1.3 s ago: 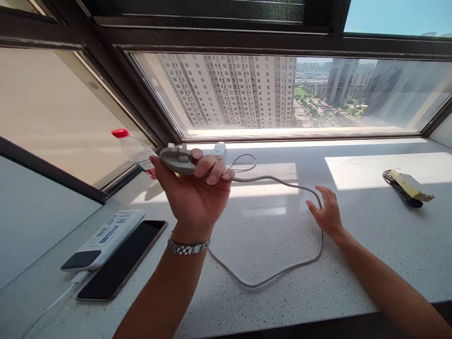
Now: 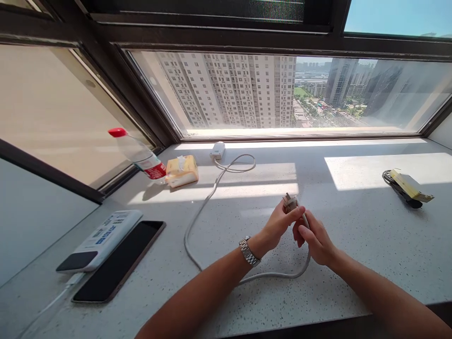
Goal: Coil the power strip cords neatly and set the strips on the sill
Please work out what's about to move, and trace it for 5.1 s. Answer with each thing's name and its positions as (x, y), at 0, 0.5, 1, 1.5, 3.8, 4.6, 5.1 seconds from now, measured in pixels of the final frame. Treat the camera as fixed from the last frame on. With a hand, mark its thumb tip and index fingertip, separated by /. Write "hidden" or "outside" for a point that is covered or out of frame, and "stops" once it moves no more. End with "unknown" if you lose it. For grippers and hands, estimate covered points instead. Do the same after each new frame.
white power strip with gray cord: (218, 150) (218, 150) (218, 149) (218, 150) (246, 165) (249, 164) (253, 162)
left hand: (305, 207)/(296, 212) (309, 216)/(299, 217) (321, 245)/(314, 242) (292, 194)/(287, 201) (215, 330)/(199, 301) (309, 210)/(299, 227) (255, 189)/(247, 213)
right hand: (298, 226)/(296, 230) (308, 210)/(304, 216) (321, 211)/(291, 202) (293, 240)/(275, 221) (312, 197)/(331, 205) (300, 229)/(304, 233) (279, 254)/(292, 257)

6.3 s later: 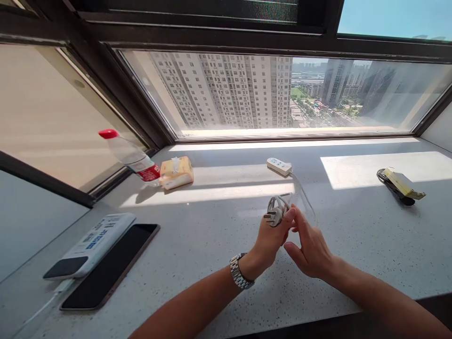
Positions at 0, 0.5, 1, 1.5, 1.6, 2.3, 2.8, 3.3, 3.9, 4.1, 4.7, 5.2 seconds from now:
white power strip with gray cord: (279, 167) (278, 169) (288, 182) (300, 190) (301, 188) (281, 208) (280, 213) (282, 234) (285, 223) (292, 218) (305, 222) (321, 213)
left hand: (296, 208)/(291, 222) (273, 192)/(270, 208) (240, 203)/(244, 223) unknown
right hand: (284, 245)/(291, 204) (285, 242)/(286, 218) (280, 245)/(283, 236) (291, 220)/(308, 223) (295, 215)/(312, 219) (315, 218)/(296, 201) (335, 254)/(300, 204) (274, 266)/(273, 219) (283, 240)/(284, 215) (299, 232)/(302, 209) (325, 229)/(319, 213) (345, 200)/(328, 202)

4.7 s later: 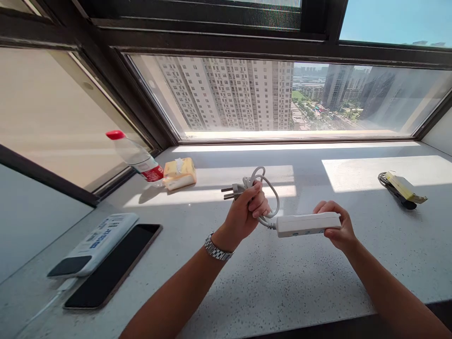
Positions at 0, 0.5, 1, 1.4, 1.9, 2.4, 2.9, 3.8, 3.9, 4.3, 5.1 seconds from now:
white power strip with gray cord: (308, 224) (324, 216) (324, 209) (285, 253) (268, 290) (261, 287) (265, 291) (277, 213) (288, 218) (298, 227) (306, 228)
left hand: (263, 186)/(257, 193) (271, 196)/(268, 199) (278, 203)/(275, 201) (262, 188)/(251, 200) (277, 204)/(274, 212) (285, 195)/(275, 212) (290, 203)/(295, 218) (284, 211)/(292, 188) (296, 216)/(293, 190) (308, 229)/(293, 208) (305, 220)/(294, 203)
right hand: (328, 232)/(321, 215) (347, 203)/(330, 205) (340, 201)/(333, 189) (321, 208)/(305, 207) (309, 218)/(295, 201) (315, 207)/(306, 205) (318, 200)/(318, 206) (323, 192)/(326, 201) (318, 195)/(321, 203) (302, 207)/(299, 215) (310, 200)/(309, 210)

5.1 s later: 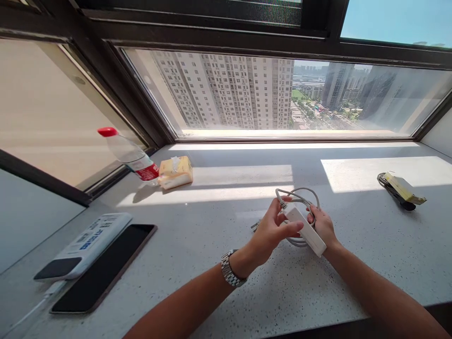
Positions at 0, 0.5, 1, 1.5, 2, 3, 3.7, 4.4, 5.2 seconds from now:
white power strip with gray cord: (304, 230) (297, 221) (298, 225) (294, 228) (293, 223) (374, 192) (365, 188) (356, 165) (355, 165)
left hand: (303, 222)/(293, 204) (285, 209)/(282, 198) (286, 201)/(287, 195) (287, 202)/(283, 194) (285, 199)/(279, 188) (283, 209)/(282, 202) (282, 212)/(283, 207) (282, 216)/(283, 213) (273, 222)/(259, 229)
right hand: (309, 201)/(308, 211) (310, 200)/(309, 208) (314, 202)/(311, 208) (303, 205)/(301, 208) (292, 217)/(298, 208) (370, 189)/(394, 194) (352, 188)/(372, 184) (350, 173)/(361, 168) (394, 189)/(409, 185)

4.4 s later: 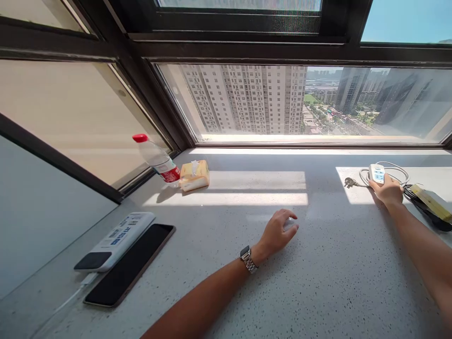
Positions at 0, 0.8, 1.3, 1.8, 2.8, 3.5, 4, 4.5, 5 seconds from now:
yellow power strip with black cord: (431, 203) (429, 198) (430, 199) (391, 206) (296, 226) (304, 227) (255, 193) (229, 188) (236, 189)
left hand: (296, 225)/(296, 221) (286, 230)/(271, 236) (287, 233)/(275, 240) (287, 233)/(278, 241) (286, 235)/(280, 206) (296, 245)/(290, 221) (257, 204)/(262, 201) (232, 193)/(240, 192) (237, 196)/(248, 194)
right hand: (369, 181)/(381, 176) (422, 201)/(440, 198) (417, 211)/(435, 201) unknown

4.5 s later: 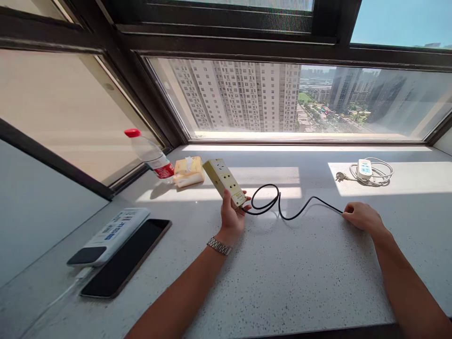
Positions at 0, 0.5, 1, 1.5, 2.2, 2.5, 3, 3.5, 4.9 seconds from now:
yellow power strip with black cord: (225, 183) (232, 183) (230, 182) (237, 183) (233, 183) (215, 184) (248, 190) (234, 185) (301, 255)
left hand: (228, 188)/(236, 187) (233, 190)/(243, 189) (230, 189)/(241, 189) (237, 191)/(248, 190) (232, 191)/(246, 189) (221, 186)/(234, 188) (255, 200)/(261, 197) (234, 196)/(253, 186) (286, 266)/(293, 235)
right hand: (345, 214)/(347, 218) (315, 216)/(309, 202) (329, 209)/(338, 218) (334, 197)/(339, 191) (308, 209)/(306, 204) (320, 201)/(319, 201) (290, 222)/(291, 202) (299, 214)/(300, 216) (310, 210)/(315, 214)

